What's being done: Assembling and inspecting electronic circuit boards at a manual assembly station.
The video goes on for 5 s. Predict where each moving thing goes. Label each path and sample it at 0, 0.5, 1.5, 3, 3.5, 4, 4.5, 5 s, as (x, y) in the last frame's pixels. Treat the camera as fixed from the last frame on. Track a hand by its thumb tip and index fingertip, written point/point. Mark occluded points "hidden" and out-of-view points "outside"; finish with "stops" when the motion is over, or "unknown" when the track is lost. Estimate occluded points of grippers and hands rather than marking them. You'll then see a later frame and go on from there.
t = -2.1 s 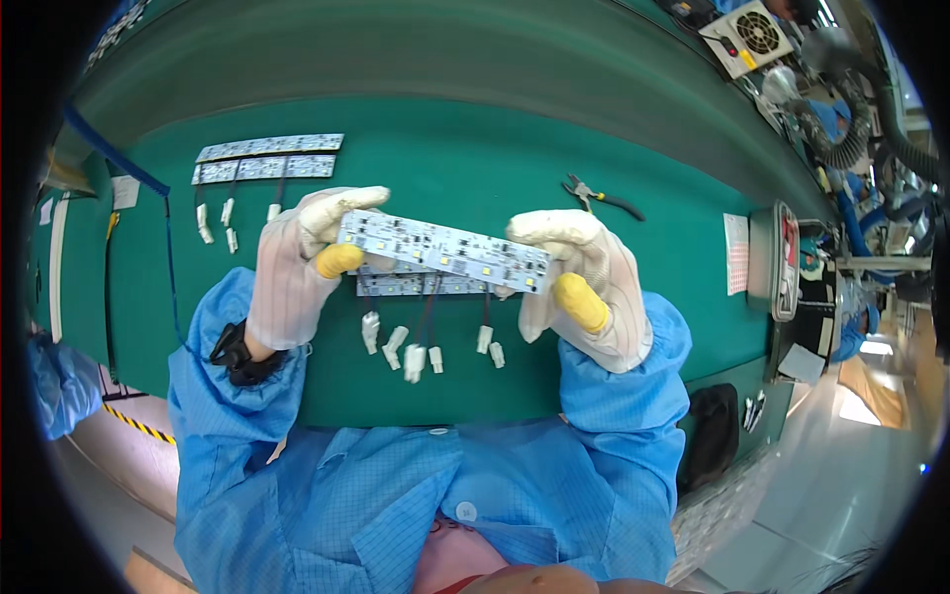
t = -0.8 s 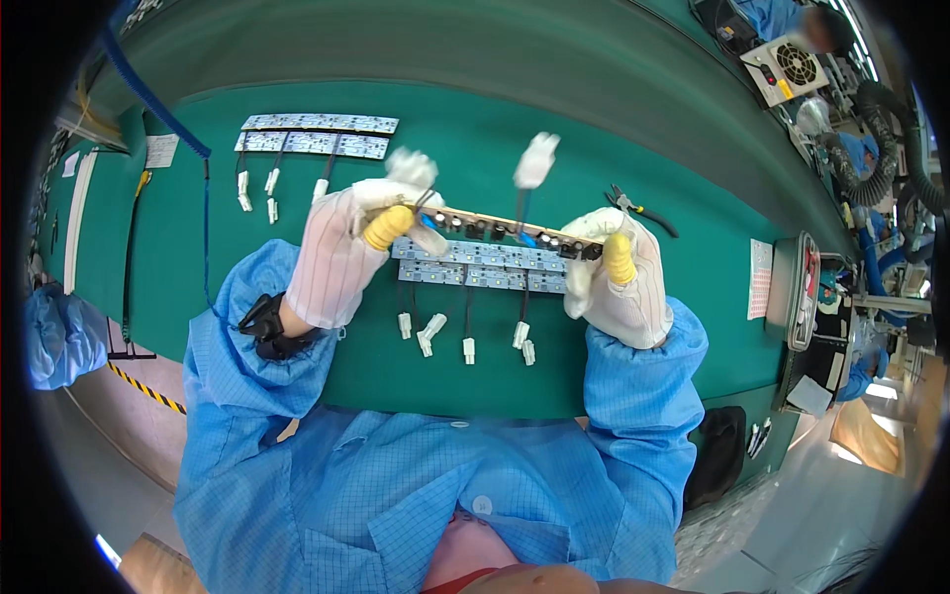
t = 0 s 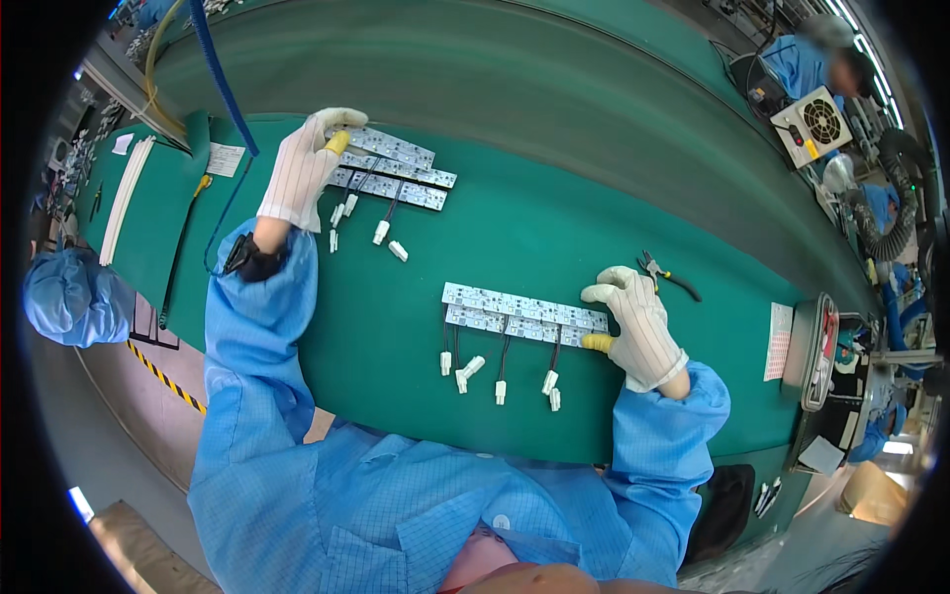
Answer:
long white LED circuit board: (525, 306) (555, 275) (546, 275) (544, 268) stops
left hand: (343, 136)/(355, 118) (456, 281)/(491, 231) (450, 284)/(464, 230) (437, 249)/(444, 204) (447, 242)/(462, 205) (449, 256)/(464, 215) (433, 217)/(437, 186) (438, 231)/(465, 215)
right hand: (591, 337)/(589, 300) (665, 281)/(658, 262) (664, 312)/(654, 278) (652, 312)/(640, 273) (663, 321)/(644, 266) (664, 308)/(653, 265) (640, 334)/(629, 285) (655, 290)/(625, 277)

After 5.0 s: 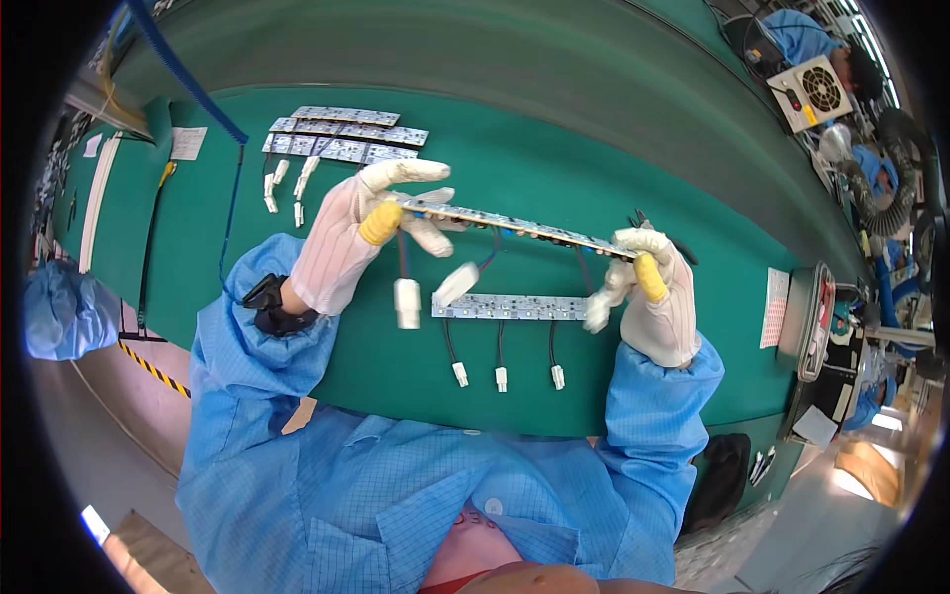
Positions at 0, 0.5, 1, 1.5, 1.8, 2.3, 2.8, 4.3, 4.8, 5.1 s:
long white LED circuit board: (520, 229) (510, 241) (522, 235) (429, 147) (367, 105) stops
long white LED circuit board: (520, 307) (520, 307) (520, 307) (520, 307) (520, 301) (543, 241) (548, 250) (537, 252) (536, 246) (533, 241)
left hand: (401, 196)/(435, 176) (388, 200)/(417, 175) (392, 191)/(424, 188) (322, 106)/(346, 86) (286, 85)/(303, 65) (462, 266)/(472, 199) (450, 274)/(456, 213) (410, 225)/(419, 172) (414, 211)/(419, 170) (413, 232)/(420, 168)
right hand: (652, 255)/(618, 240) (640, 302)/(615, 275) (663, 257)/(621, 277) (573, 314)/(595, 238) (581, 311)/(581, 274) (645, 245)/(640, 234) (676, 259)/(660, 228) (662, 303)/(653, 251) (669, 310)/(654, 250) (678, 310)/(653, 243)

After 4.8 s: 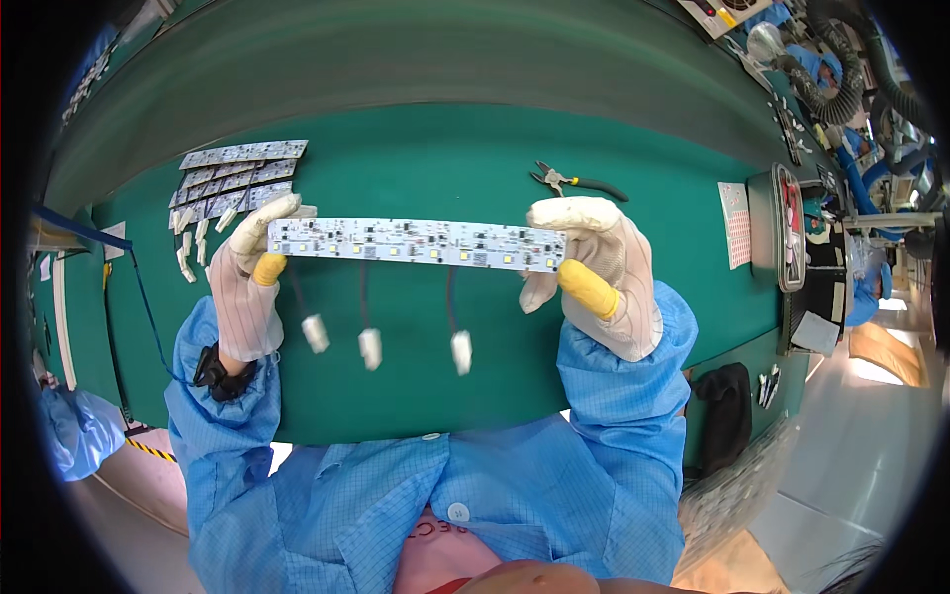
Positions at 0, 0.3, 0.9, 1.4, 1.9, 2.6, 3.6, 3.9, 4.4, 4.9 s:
long white LED circuit board: (417, 242) (405, 239) (395, 234) (407, 242) (420, 236) (407, 244) (221, 140) hidden hidden hidden
stack of white LED circuit boards: (233, 189) (233, 189) (233, 189) (233, 189) (233, 189) (233, 189) (233, 189) (205, 195) (169, 84) (169, 84)
left hand: (285, 249)/(292, 203) (288, 270)/(284, 204) (288, 268)/(289, 205) (292, 234)/(293, 190) (281, 253)/(300, 236) (256, 240)/(305, 243) (168, 174)/(176, 138) (182, 237)/(171, 186) (134, 92)/(120, 73) (101, 243)/(96, 224)
right hand: (570, 274)/(543, 207) (580, 272)/(542, 199) (571, 256)/(542, 179) (562, 309)/(522, 218) (572, 210)/(534, 224) (564, 214)/(534, 238) (400, 293)/(387, 263) (375, 383)/(383, 365) (368, 362)/(357, 353) (380, 360)/(359, 345)

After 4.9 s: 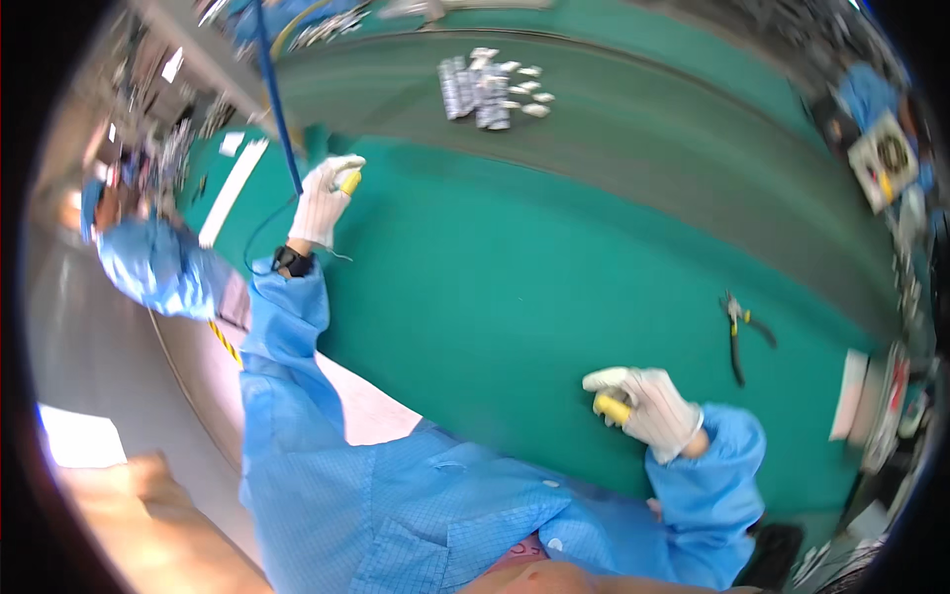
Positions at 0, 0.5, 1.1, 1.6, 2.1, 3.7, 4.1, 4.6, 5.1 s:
bundle of long white strips: (233, 190) (233, 190) (240, 194) (246, 197) (265, 205) (648, 145) (592, 136) (735, 124) (776, 79)
left hand: (353, 178)/(358, 161) (219, 216)/(188, 216) (237, 226)/(222, 218) (233, 233)/(230, 234) (252, 236)/(249, 237) (661, 234)/(673, 203) (646, 232)/(651, 203) (664, 245)/(665, 230) (663, 224)/(661, 187)
right hand: (599, 404)/(593, 386) (483, 309)/(478, 203) (485, 274)/(477, 216) (492, 279)/(476, 224) (500, 264)/(484, 222) (627, 165)/(624, 179) (588, 177)/(592, 197) (669, 135)/(654, 153) (695, 166)/(685, 130)

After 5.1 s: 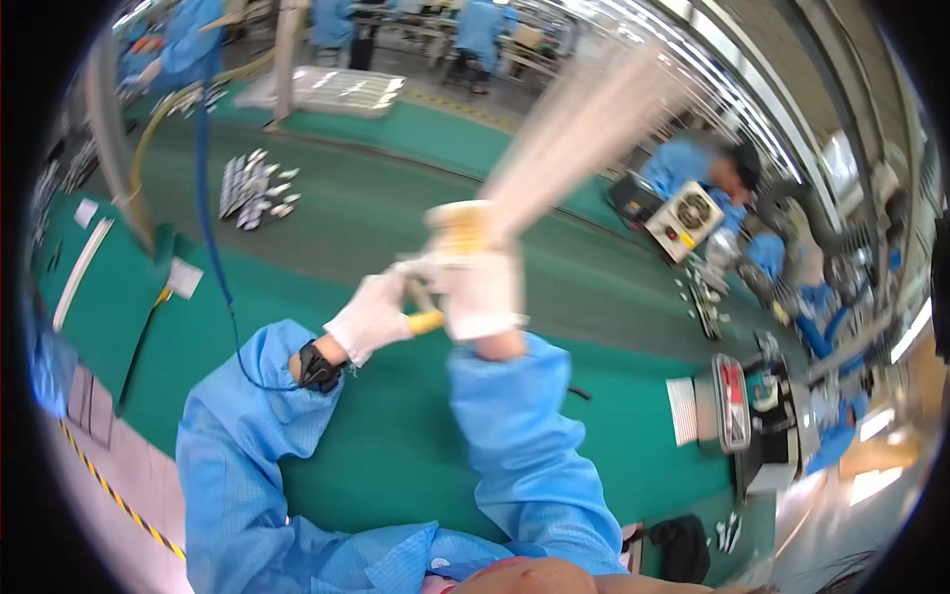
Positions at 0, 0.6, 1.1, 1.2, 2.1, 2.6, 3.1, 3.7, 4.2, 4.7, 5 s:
left hand: (431, 311)/(429, 277) (379, 383)/(389, 365) (370, 380)/(381, 357) (374, 383)/(383, 360) (373, 381)/(383, 362) (371, 382)/(379, 360) (372, 382)/(383, 360) (371, 382)/(381, 363) (371, 383)/(381, 364) (368, 383)/(377, 362) (378, 385)/(386, 364)
right hand: (447, 256)/(441, 224) (777, 490)/(771, 473) (755, 535)/(770, 516) (743, 533)/(760, 516) (749, 514)/(741, 483) (756, 479)/(740, 445) (760, 476)/(745, 444) (765, 532)/(751, 511) (772, 524)/(743, 501) (737, 564)/(733, 536) (730, 515)/(713, 499)

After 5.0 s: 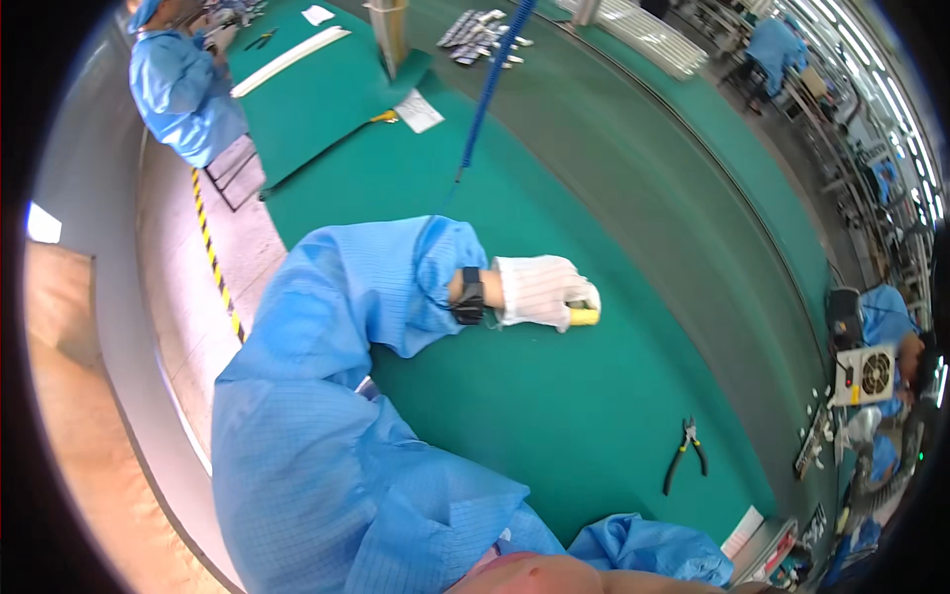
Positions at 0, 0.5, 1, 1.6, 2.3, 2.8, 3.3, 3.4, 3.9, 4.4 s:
left hand: (562, 331)/(583, 317) (563, 327)/(583, 315) (563, 326)/(583, 315) (561, 323)/(585, 310) (560, 320)/(577, 314) (567, 300)/(574, 304) (534, 270)/(544, 275) (538, 269)/(551, 273) (522, 270)/(544, 276) (525, 270)/(539, 275)
right hand: outside outside outside/(725, 593) outside outside unknown

